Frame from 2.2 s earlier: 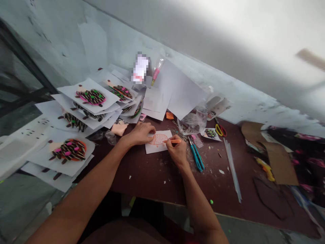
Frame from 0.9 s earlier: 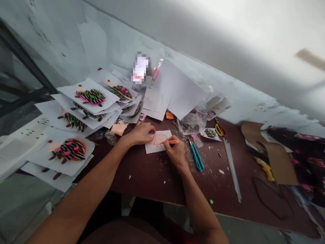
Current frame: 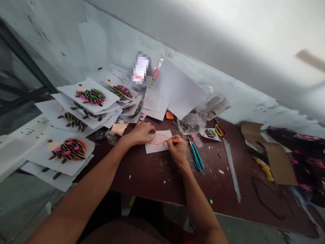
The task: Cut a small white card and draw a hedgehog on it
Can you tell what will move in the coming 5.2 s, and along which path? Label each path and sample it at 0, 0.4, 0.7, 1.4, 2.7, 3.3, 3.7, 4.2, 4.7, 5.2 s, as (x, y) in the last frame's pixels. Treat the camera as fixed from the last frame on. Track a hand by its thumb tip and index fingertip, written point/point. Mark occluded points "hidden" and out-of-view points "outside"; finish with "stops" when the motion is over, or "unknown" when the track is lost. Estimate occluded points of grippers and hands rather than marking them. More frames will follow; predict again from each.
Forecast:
orange marker pen: (174, 141) (173, 141) (175, 140) (175, 140) (180, 135) (177, 131) (175, 130) (174, 133) (177, 133) (178, 134)
left hand: (151, 136)/(153, 134) (151, 137)/(154, 134) (151, 136)/(153, 134) (151, 136)/(153, 134) (153, 149)/(165, 135) (160, 153)/(166, 133) (152, 149)/(165, 137) (151, 135)/(158, 131) (148, 129)/(154, 129) (147, 130)/(153, 129)
right hand: (170, 139)/(170, 143) (169, 139)/(170, 144) (171, 139)/(171, 143) (171, 139)/(171, 143) (175, 138)/(175, 128) (173, 140)/(170, 132) (174, 142)/(168, 132) (173, 141)/(167, 137) (179, 140)/(172, 137) (182, 142)/(175, 140)

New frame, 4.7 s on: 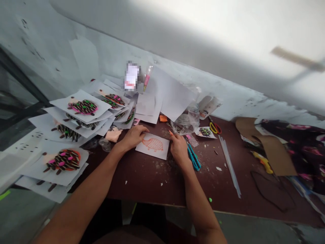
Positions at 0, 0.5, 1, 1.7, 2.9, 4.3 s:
orange clay packet: (164, 119) (164, 119) (164, 119) (164, 119) (164, 119) (161, 125)
left hand: (143, 133)/(149, 133) (142, 134)/(148, 133) (140, 135)/(146, 134) (138, 144)/(148, 134) (140, 134)/(147, 131) (142, 130)/(150, 128)
right hand: (174, 141)/(167, 139) (177, 142)/(171, 142) (178, 141)/(172, 143) (178, 142)/(174, 143) (168, 133)/(167, 135) (160, 129)/(160, 125)

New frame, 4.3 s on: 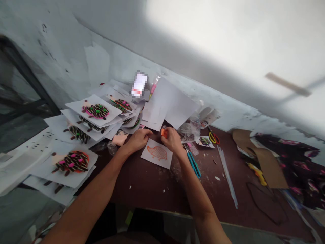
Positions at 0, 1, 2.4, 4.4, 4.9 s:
white paper sheet: (154, 113) (154, 113) (159, 113) (162, 109) (162, 109)
left hand: (146, 136)/(154, 134) (154, 140)/(159, 139) (152, 142)/(156, 142) unknown
right hand: (164, 136)/(164, 132) (170, 129)/(168, 128) (161, 114)/(160, 108) (135, 128)/(134, 131) (128, 138)/(128, 138)

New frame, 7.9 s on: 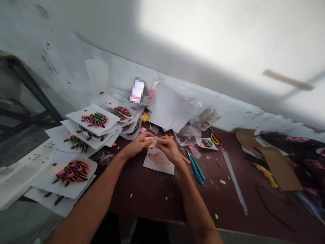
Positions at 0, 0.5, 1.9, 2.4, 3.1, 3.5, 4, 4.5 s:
left hand: (155, 140)/(154, 138) (156, 138)/(155, 139) (147, 144)/(152, 147) (149, 160)/(150, 152) (146, 160)/(150, 150) stops
right hand: (155, 144)/(153, 142) (154, 144)/(152, 144) (153, 154)/(149, 154) (155, 157)/(148, 156) (152, 159)/(147, 157) (155, 159)/(148, 155) (155, 161)/(147, 158) (159, 163)/(149, 160)

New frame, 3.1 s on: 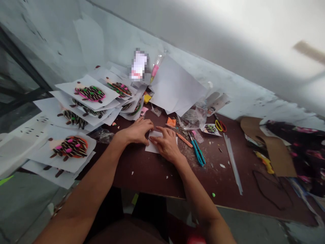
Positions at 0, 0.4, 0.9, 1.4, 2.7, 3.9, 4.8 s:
right hand: (154, 141)/(149, 138) (157, 142)/(150, 137) (158, 143)/(149, 140) (161, 145)/(151, 141) (158, 144)/(151, 140) (160, 147)/(151, 142) (164, 147)/(154, 140)

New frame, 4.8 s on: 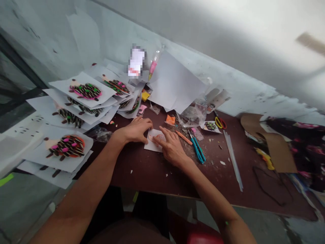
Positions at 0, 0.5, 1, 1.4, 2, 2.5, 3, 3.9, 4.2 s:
left hand: (147, 140)/(152, 131) (147, 140)/(152, 132) (147, 141)/(154, 132) (147, 140)/(152, 132) (147, 141)/(154, 132) (147, 141)/(154, 133) (146, 141)/(154, 133) (143, 120)/(149, 116) (143, 123)/(147, 120)
right hand: (163, 145)/(153, 139) (164, 148)/(155, 145) (158, 144)/(149, 137) (154, 143)/(149, 137) (157, 147)/(151, 142) (162, 149)/(154, 145) (163, 150)/(155, 144) (163, 122)/(160, 125) (168, 125)/(162, 124)

